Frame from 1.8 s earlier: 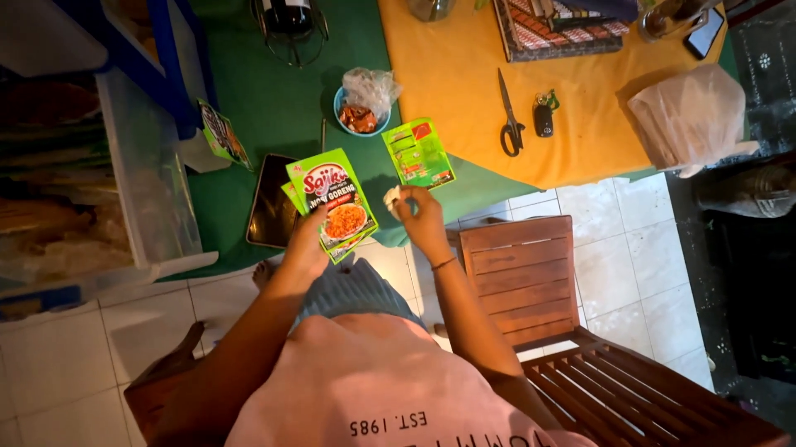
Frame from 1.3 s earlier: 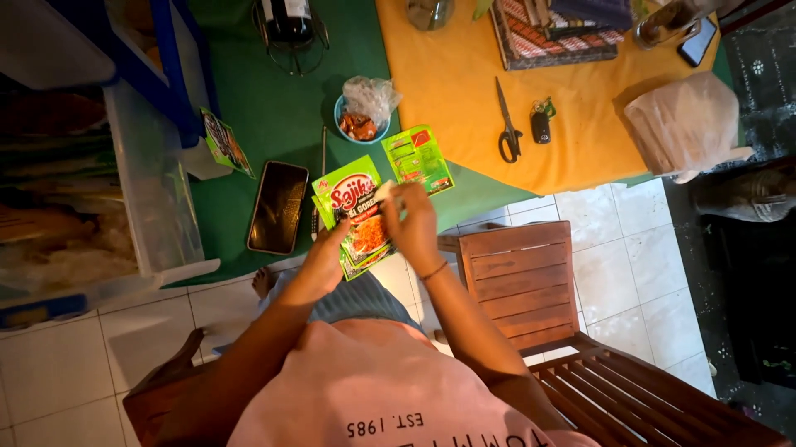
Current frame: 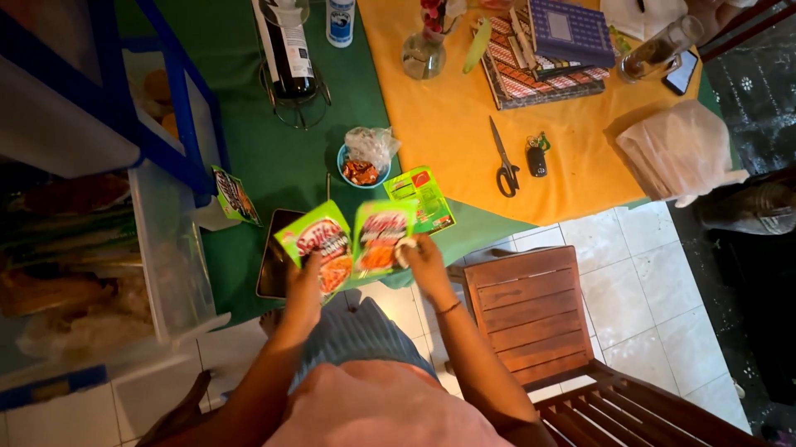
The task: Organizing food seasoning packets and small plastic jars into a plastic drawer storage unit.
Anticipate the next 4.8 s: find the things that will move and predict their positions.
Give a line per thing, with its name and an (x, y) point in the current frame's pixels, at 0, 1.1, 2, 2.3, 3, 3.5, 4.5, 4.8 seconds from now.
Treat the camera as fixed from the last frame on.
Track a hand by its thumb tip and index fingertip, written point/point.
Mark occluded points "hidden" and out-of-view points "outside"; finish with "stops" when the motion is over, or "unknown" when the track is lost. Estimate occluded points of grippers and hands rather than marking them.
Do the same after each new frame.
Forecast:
stack of green seasoning packets: (317, 248) (350, 246) (365, 241) (362, 252) (367, 239) (362, 241) (357, 239) (350, 242)
green seasoning packet: (423, 199) (405, 199) hidden hidden hidden hidden hidden hidden
crumpled white tissue: (404, 251) (435, 221) (357, 250) (386, 217) hidden hidden hidden hidden
left hand: (321, 254)/(310, 239) (342, 249)/(344, 235) (360, 256)/(366, 245) (360, 258)/(364, 251) (357, 250)/(358, 235) (348, 255)/(342, 226) (351, 261)/(357, 251) (341, 249)/(345, 240)
right hand: (404, 247)/(402, 243) (427, 222)/(434, 222) (369, 247)/(363, 239) (397, 212)/(394, 210) (400, 233)/(393, 224) (379, 249)/(376, 222) (385, 256)/(385, 252) (378, 264)/(375, 256)

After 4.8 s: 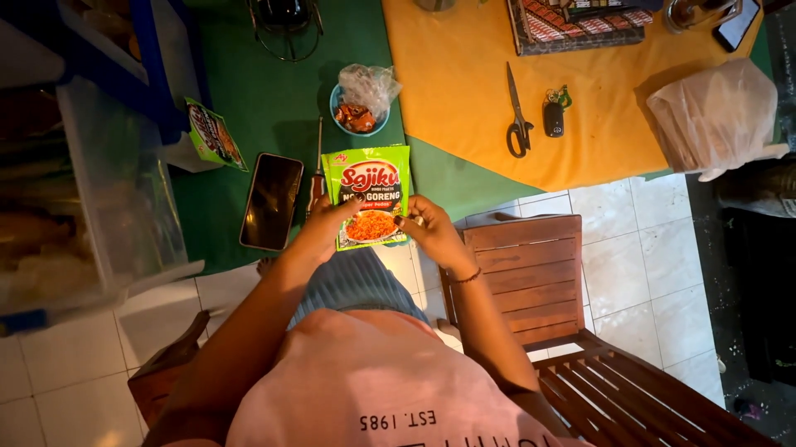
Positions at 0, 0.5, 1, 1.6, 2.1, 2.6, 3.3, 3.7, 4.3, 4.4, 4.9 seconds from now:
stack of green seasoning packets: (368, 196) (379, 205) (323, 221) outside (101, 207) (22, 224) (9, 207) stops
crumpled white tissue: hidden hidden (388, 264) hidden hidden hidden (146, 174) (378, 217) (355, 215) (347, 212) (351, 208)
screwdriver: (318, 178) (318, 178) (318, 178) (318, 178) (318, 178) (318, 178) (318, 178) (318, 178) (318, 178) (318, 178) (297, 178)
left hand: (358, 203)/(363, 193) (367, 214)/(372, 199) (315, 249)/(308, 221) outside (20, 289)/outside (28, 279)/(38, 261) (100, 300)/(57, 254) (322, 297)/(325, 248) (314, 238)/(301, 212) (300, 237)/(287, 212) (293, 257)/(236, 208)
right hand: (397, 222)/(394, 213) (408, 191)/(409, 193) (356, 272)/(376, 199) (160, 285)/(48, 235) (161, 261)/(141, 241) (104, 249)/outside (167, 207)/(84, 161) (382, 218)/(378, 217) (357, 211)/(350, 202) (351, 209)/(338, 203) (312, 220)/(330, 186)

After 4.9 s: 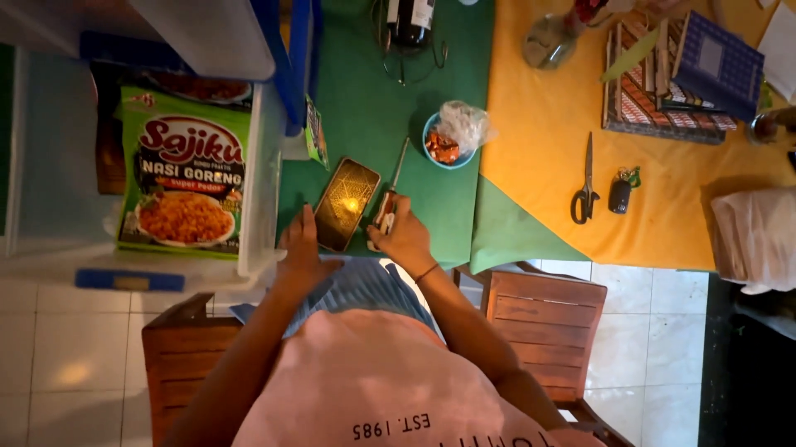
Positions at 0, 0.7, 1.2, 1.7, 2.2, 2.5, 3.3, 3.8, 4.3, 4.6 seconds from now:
stack of green seasoning packets: (187, 171) (187, 171) (187, 171) (187, 171) (187, 171) (200, 190) (223, 204) (230, 197) (227, 188) (230, 174)
crumpled white tissue: (408, 227) (419, 224) (423, 247) (398, 253) (339, 197) (218, 153) (224, 184) (227, 201) (209, 226) (213, 197)
black smartphone: (347, 204) (360, 201) (368, 206) stops
screwdriver: (391, 195) (406, 187) stops
clear plastic drawer with blue handle: (143, 174) (143, 174) (143, 174) (143, 174) (143, 174) (119, 194) (158, 180) (162, 179) (149, 176) (145, 171)
left hand: (342, 258)/(305, 199) (373, 256)/(354, 211) (415, 305)/(416, 262) (300, 318)/(285, 307) (186, 294)/(71, 220) (111, 318)/(74, 212) (171, 280)/(139, 201) (175, 282)/(143, 201) (170, 289)/(125, 205) (167, 287)/(119, 200)
right hand: (371, 229)/(395, 201) (415, 230)/(427, 209) (420, 251)/(429, 216) (400, 251)/(405, 203) (357, 218)/(328, 177) (242, 166)/(236, 153) (211, 141)/(210, 132) (255, 202)/(241, 196) (220, 235)/(203, 220) (233, 194)/(217, 178)

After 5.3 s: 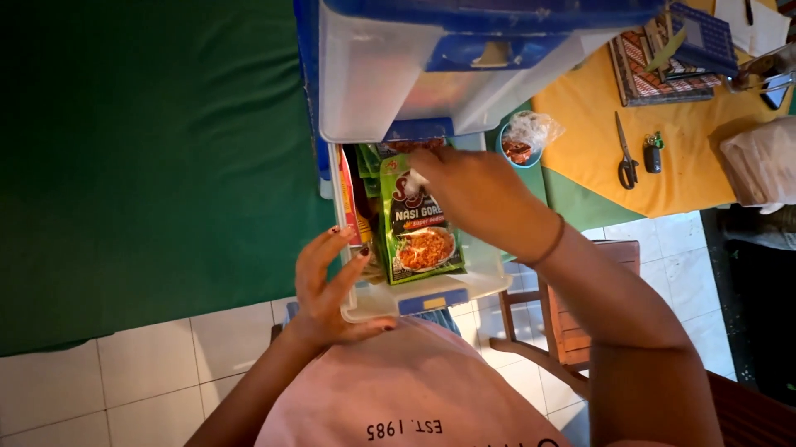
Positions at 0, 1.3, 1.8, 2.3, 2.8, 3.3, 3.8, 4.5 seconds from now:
crumpled white tissue: (414, 183) (413, 205) (454, 204) (502, 203) (507, 228) (383, 206) (380, 238) (435, 240)
clear plastic drawer with blue handle: (420, 226) (423, 236) (425, 240) (427, 224) (419, 157) (424, 137) stops
clear plastic drawer with blue handle: hidden hidden hidden hidden hidden (392, 185) (390, 192) (414, 210)
left hand: (399, 316)/(365, 255) (397, 318)/(368, 257) (397, 322)/(367, 261) (396, 295)/(359, 233) (386, 196)/(276, 107) (367, 142)/(284, 92) (339, 211)/(301, 176) (356, 232)/(339, 198)
right hand: (434, 189)/(416, 177) (427, 229)/(414, 214) (440, 272)/(440, 269) (522, 214)/(502, 198) (525, 223)/(518, 211) (390, 197)/(377, 180) (388, 232)/(382, 203) (437, 239)/(429, 222)

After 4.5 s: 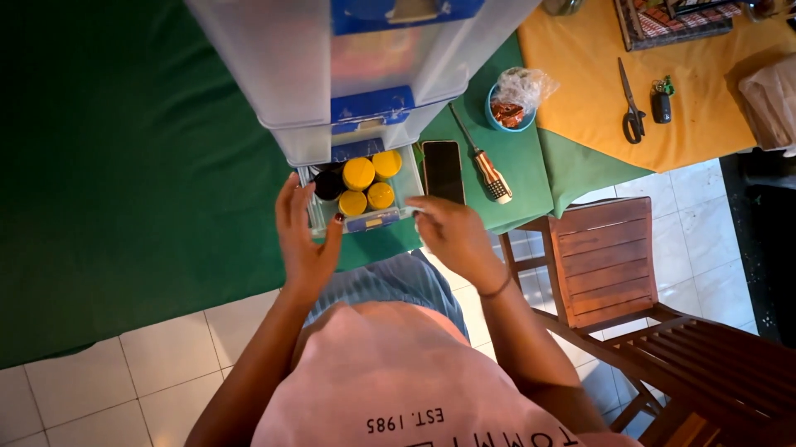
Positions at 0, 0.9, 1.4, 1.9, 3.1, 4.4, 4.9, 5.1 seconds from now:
crumpled white tissue: (417, 220) hidden hidden (400, 226) (371, 227) (379, 214) (400, 217) (383, 213)
clear plastic drawer with blue handle: (363, 192) (363, 219) stops
small jar with yellow lid: (358, 174) (358, 174) (369, 230) (370, 227) (368, 227) (364, 228) (367, 236) (369, 239)
left hand: (333, 218)/(310, 184) (323, 220)/(295, 186) (326, 223)/(303, 189) (374, 256)/(363, 202) (374, 248)/(331, 181) (370, 247)/(340, 179) (365, 251)/(364, 206) (366, 253)/(367, 208)
right hand: (419, 219)/(409, 201) (393, 285)/(398, 274) (377, 258)/(374, 227) (379, 247)/(373, 202) (383, 239)/(371, 229) (389, 229)/(379, 222) (398, 224)/(391, 219) (394, 222)/(384, 214)

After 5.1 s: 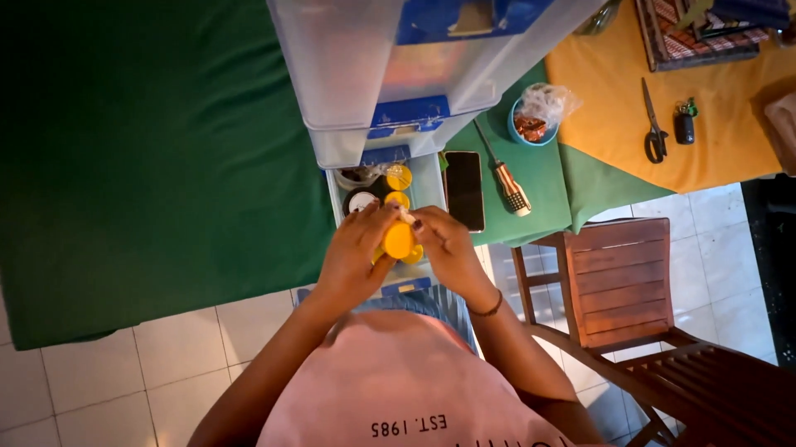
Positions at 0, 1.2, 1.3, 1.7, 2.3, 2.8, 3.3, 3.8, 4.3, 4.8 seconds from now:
crumpled white tissue: (408, 217) hidden hidden hidden (436, 214) (411, 236) (422, 228) (415, 222) (418, 212) (424, 223)
small jar with yellow lid: (397, 241) (305, 212) (308, 203) (307, 195) stops
small jar with yellow lid: (421, 227) (405, 223) (406, 224) (418, 216) (403, 229) (409, 226) (411, 231) (412, 240) (410, 249) (393, 227)
left hand: (390, 255)/(394, 212) (318, 222)/(293, 202) (321, 213)/(297, 194) (317, 224)/(271, 189) (406, 249)/(393, 206) (400, 251)/(400, 208) (405, 247)/(402, 208) (400, 254)/(405, 215) (408, 262)/(408, 215) (397, 246)/(380, 189)
right hand: (419, 227)/(409, 218) (421, 221)/(419, 217) (424, 222)/(418, 213) (428, 230)/(426, 197) (447, 227)/(428, 182) (410, 256)/(394, 250) (435, 228)/(439, 208) (429, 233)/(429, 221) (430, 224)/(426, 217) (432, 232)/(434, 223)

